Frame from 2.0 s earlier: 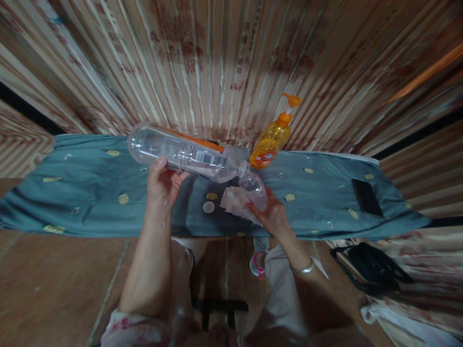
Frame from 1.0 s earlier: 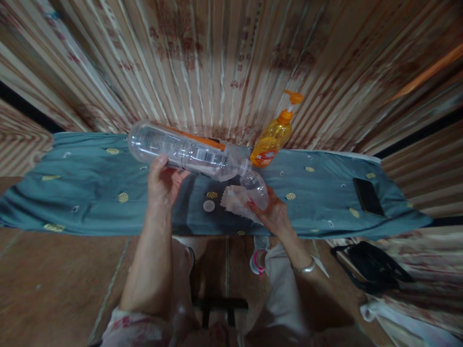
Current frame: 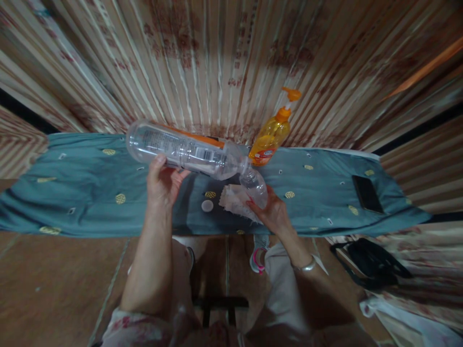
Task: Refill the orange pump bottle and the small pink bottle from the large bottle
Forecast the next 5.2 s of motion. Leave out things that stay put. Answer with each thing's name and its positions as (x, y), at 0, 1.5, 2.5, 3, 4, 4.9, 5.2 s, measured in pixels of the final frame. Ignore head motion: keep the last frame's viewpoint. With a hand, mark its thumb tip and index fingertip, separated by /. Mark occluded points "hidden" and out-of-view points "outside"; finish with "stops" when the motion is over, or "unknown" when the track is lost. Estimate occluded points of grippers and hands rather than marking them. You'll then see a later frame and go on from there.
left hand: (167, 155)/(164, 157) (164, 153)/(161, 154) (161, 151)/(161, 150) (159, 148)/(162, 148) (163, 152)/(163, 152) stops

